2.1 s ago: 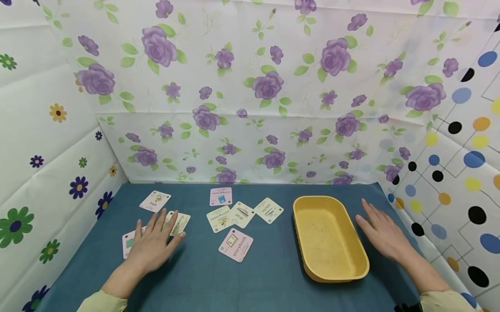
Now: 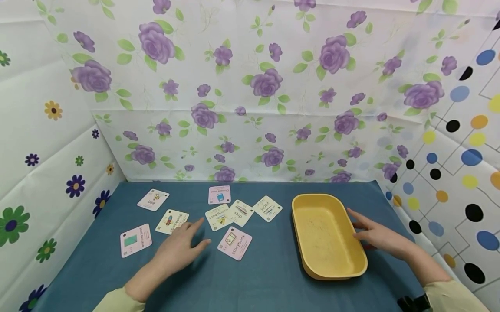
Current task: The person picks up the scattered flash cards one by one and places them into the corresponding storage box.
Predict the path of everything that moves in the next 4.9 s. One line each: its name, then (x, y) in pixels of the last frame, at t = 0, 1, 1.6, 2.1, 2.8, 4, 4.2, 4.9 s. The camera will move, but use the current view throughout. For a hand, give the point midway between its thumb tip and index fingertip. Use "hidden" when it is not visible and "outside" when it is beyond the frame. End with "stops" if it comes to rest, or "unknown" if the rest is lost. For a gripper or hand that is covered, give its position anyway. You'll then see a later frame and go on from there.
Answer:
pink storybook flash card: (235, 244) (235, 244) (235, 244) (235, 244) (237, 244) (237, 247) (238, 247) (247, 237)
left hand: (206, 227) (223, 233) (228, 234) (230, 233) (231, 232) (227, 232) (227, 232) (233, 225)

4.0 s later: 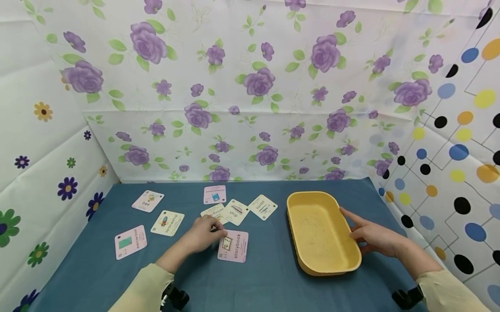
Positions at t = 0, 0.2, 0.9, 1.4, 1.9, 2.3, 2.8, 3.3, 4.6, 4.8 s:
pink storybook flash card: (233, 246) (234, 245) (242, 236) (255, 229) (266, 228) (276, 226) (290, 221) (302, 221) (313, 226) (315, 228)
left hand: (223, 231) (223, 231) (229, 224) (241, 218) (251, 217) (260, 215) (276, 210) (287, 209) (303, 211) (306, 213)

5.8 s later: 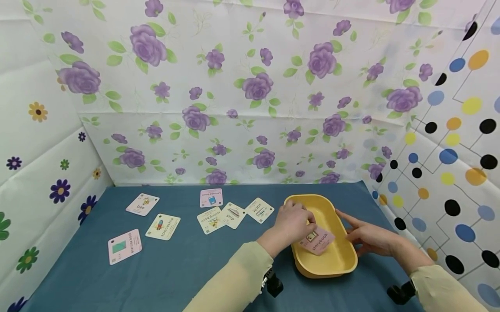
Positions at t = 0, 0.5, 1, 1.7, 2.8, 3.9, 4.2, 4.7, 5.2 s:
left hand: (311, 225) (310, 218) (312, 215) (309, 208) (281, 211) (245, 209) (235, 209) (221, 210) (208, 210)

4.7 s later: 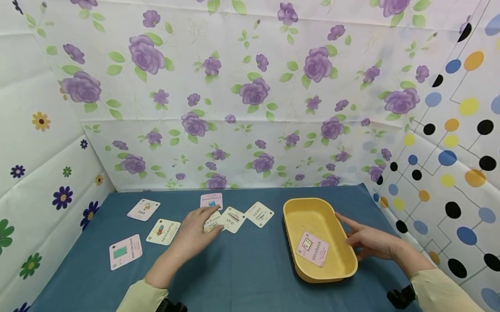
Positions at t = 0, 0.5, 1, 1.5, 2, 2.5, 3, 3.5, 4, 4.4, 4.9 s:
left hand: (219, 214) (207, 214) (195, 214) (177, 220) (163, 224) (165, 223) (166, 223) (166, 223) (166, 222) (162, 220) (161, 218)

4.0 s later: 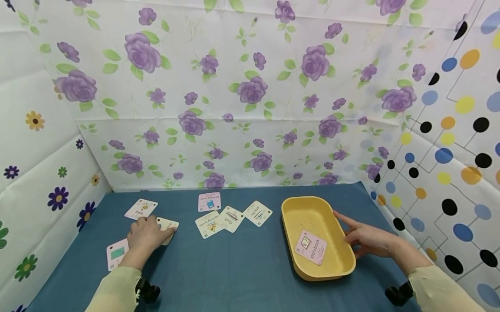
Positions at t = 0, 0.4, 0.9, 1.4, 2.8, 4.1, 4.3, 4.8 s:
cream spaceship flash card: (163, 230) (162, 231) (163, 235) (161, 238) (174, 231) (202, 228) (208, 229) (218, 227)
left hand: (164, 222) (160, 220) (159, 218) (157, 219) (168, 213) (196, 210) (201, 210) (212, 209)

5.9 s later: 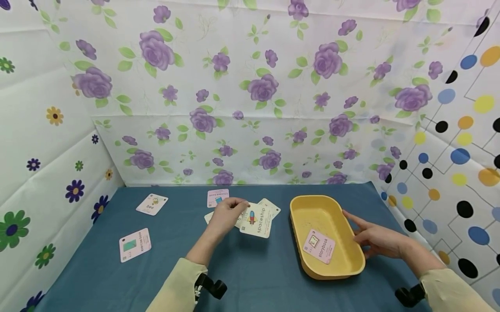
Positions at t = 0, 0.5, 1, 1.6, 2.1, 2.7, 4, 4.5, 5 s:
cream spaceship flash card: (256, 220) (275, 223) (288, 226) (300, 228) (309, 230) (317, 233) (321, 246) (319, 253) (319, 253)
left hand: (246, 203) (263, 203) (278, 206) (290, 208) (299, 209) (307, 212) (320, 230) (321, 220) (323, 214)

